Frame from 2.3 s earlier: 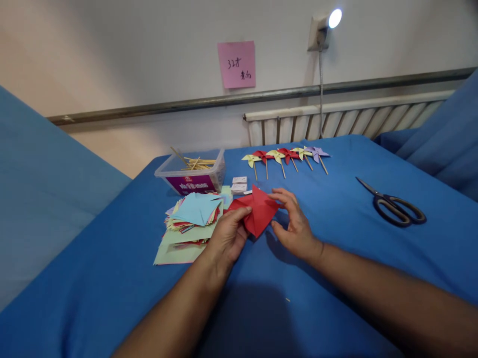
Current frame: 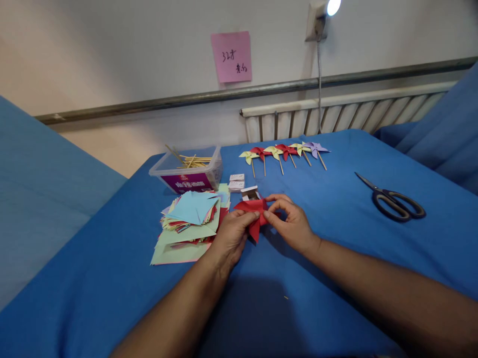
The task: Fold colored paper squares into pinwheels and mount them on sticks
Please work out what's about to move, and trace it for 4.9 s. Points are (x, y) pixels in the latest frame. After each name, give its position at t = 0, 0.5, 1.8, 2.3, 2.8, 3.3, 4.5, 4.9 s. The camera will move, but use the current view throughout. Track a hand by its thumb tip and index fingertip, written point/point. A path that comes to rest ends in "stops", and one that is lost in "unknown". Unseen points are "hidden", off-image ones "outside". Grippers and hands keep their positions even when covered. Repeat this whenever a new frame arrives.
red paper pinwheel: (256, 214) (264, 226) (264, 214) (251, 209) (252, 210) (256, 211) stops
left hand: (262, 214)/(259, 216) (265, 230)/(265, 229) (270, 214)/(268, 210) (252, 208)/(249, 200) (255, 211)/(254, 205) (262, 214)/(259, 209) stops
right hand: (267, 213)/(269, 215) (264, 225)/(263, 212) (265, 210)/(271, 202) (271, 221)/(261, 202) (262, 221)/(260, 220) (264, 215)/(270, 220) (263, 214)/(269, 222) (262, 217)/(268, 224)

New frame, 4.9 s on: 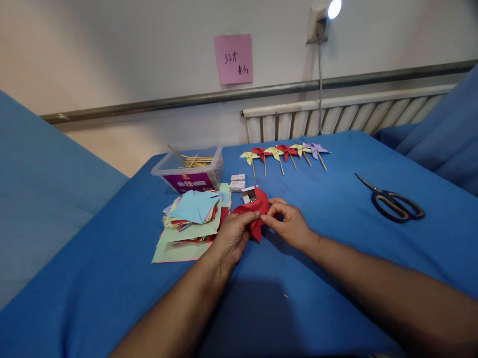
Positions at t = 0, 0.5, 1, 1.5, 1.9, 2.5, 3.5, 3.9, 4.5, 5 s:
red paper pinwheel: (257, 211) (257, 210) (258, 210) (257, 211) (260, 217) (264, 213) (263, 214) (253, 207) (232, 198) (231, 199)
left hand: (262, 214)/(260, 212) (263, 214)/(261, 211) (263, 213)/(261, 213) (262, 214)/(262, 209) (265, 221)/(267, 215) (267, 216)/(258, 216) (267, 218)/(262, 214) (254, 207)/(251, 202) (235, 197)/(230, 195) (233, 198)/(230, 196)
right hand: (263, 216)/(268, 223) (262, 214)/(271, 223) (262, 215)/(271, 223) (267, 208)/(272, 204) (262, 216)/(267, 206) (265, 209)/(273, 204) (264, 212)/(271, 207) (276, 196)/(276, 197) (256, 205)/(250, 205) (245, 204)/(247, 205)

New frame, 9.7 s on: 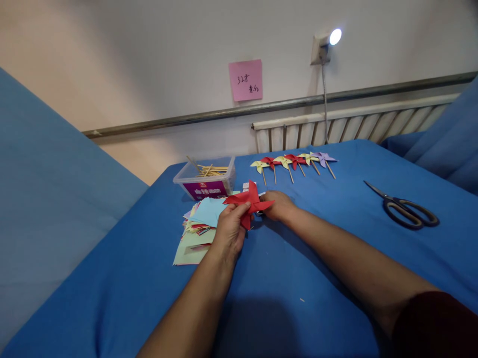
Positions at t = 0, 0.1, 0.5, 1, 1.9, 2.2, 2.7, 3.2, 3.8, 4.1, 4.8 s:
red paper pinwheel: (251, 204) (251, 204) (251, 204) (251, 204) (267, 210) (267, 210) (270, 211) (269, 211) (274, 212) stops
small metal thumbtack: hidden hidden hidden hidden hidden (289, 217) hidden hidden (291, 207) (282, 216) (281, 216)
left hand: (252, 203)/(248, 203) (252, 203)/(248, 202) (252, 203)/(248, 202) (252, 203)/(248, 201) (270, 211)/(264, 211) (270, 211)/(264, 210) (272, 213)/(267, 212) (272, 213)/(265, 211) (275, 214)/(272, 210) (282, 216)/(278, 213) (284, 217)/(281, 216)
right hand: (258, 209)/(257, 210) (259, 209)/(258, 210) (258, 209)/(256, 209) (256, 208)/(260, 209) (288, 221)/(288, 222) (295, 215)/(290, 216) (289, 219)/(290, 223) (292, 221)/(292, 222) (292, 207)/(292, 208) (284, 217)/(284, 219) (284, 216)/(285, 219)

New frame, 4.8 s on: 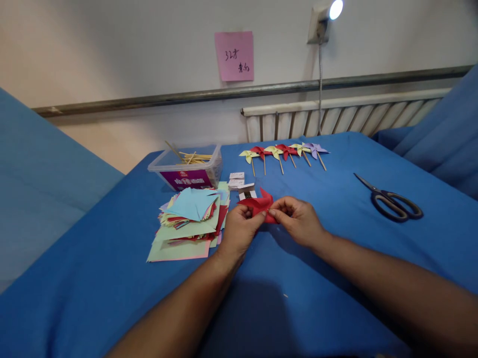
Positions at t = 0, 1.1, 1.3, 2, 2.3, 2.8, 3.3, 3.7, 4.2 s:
right hand: (270, 211)/(271, 213) (272, 211)/(271, 215) (272, 212)/(271, 215) (272, 212)/(271, 215) (272, 212)/(271, 215) (270, 212)/(271, 215) (269, 210)/(272, 211) (268, 211)/(269, 200) (270, 213)/(269, 210)

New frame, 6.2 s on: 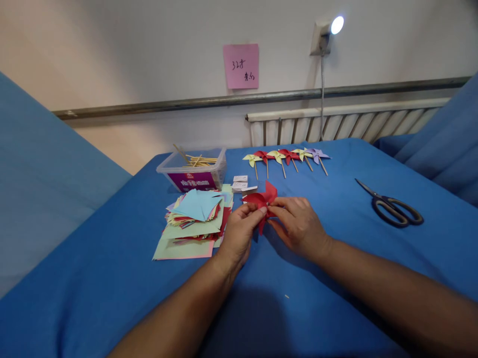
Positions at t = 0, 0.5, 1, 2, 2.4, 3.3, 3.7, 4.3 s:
red paper pinwheel: (264, 204) (261, 205) (270, 210) (265, 196) (264, 200) (270, 220) (261, 216) (269, 218)
left hand: (267, 210)/(263, 211) (266, 207)/(260, 208) (273, 211)/(266, 209) (269, 212)/(271, 204) (265, 206)/(266, 206) (271, 217)/(269, 219) (274, 218)/(270, 225) (273, 219)/(270, 221)
right hand: (271, 220)/(266, 211) (270, 226)/(264, 215) (272, 210)/(274, 210) (271, 220)/(264, 205) (275, 217)/(265, 206) (233, 174)/(223, 172) unknown

